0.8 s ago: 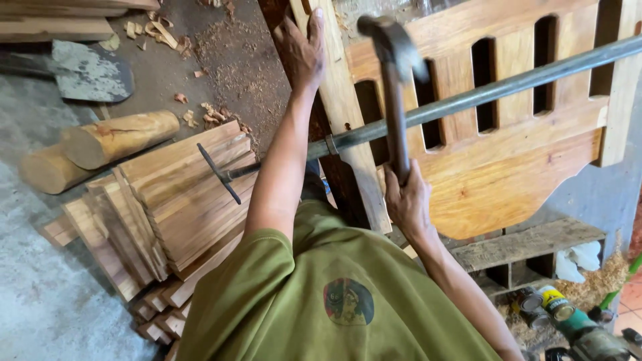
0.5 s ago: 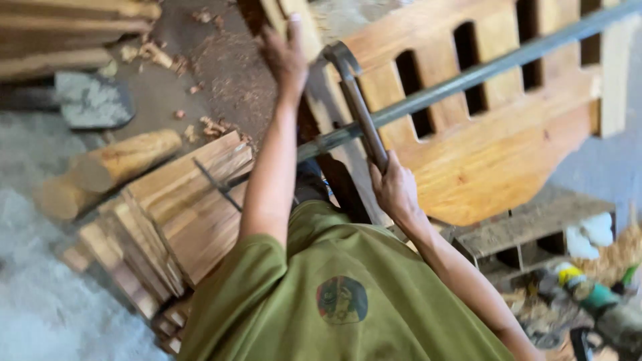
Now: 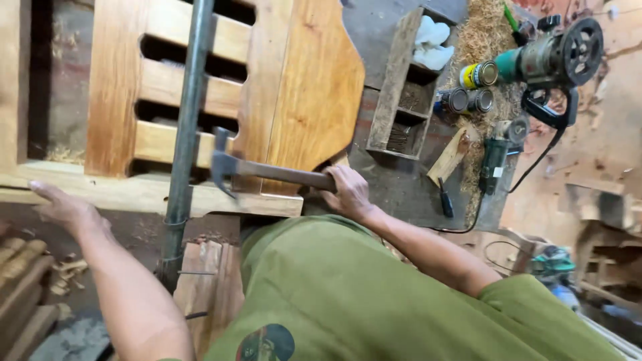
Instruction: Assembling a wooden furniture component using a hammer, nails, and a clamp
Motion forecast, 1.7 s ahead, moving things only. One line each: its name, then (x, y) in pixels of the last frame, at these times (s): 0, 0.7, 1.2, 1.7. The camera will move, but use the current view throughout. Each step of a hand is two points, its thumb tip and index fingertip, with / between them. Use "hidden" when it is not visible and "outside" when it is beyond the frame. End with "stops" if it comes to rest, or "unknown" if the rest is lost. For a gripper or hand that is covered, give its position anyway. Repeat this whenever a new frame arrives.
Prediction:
claw hammer with dark handle: (267, 171) (388, 210) (381, 202) (415, 183)
white rag with red and blue print: hidden outside (290, 2) (325, 21)
left hand: (30, 185)/(38, 197) outside (303, 6)/outside (331, 54)/(334, 4)
right hand: (320, 189)/(325, 174) (404, 240)/(415, 229) (395, 227)/(411, 217) (418, 170)/(435, 152)

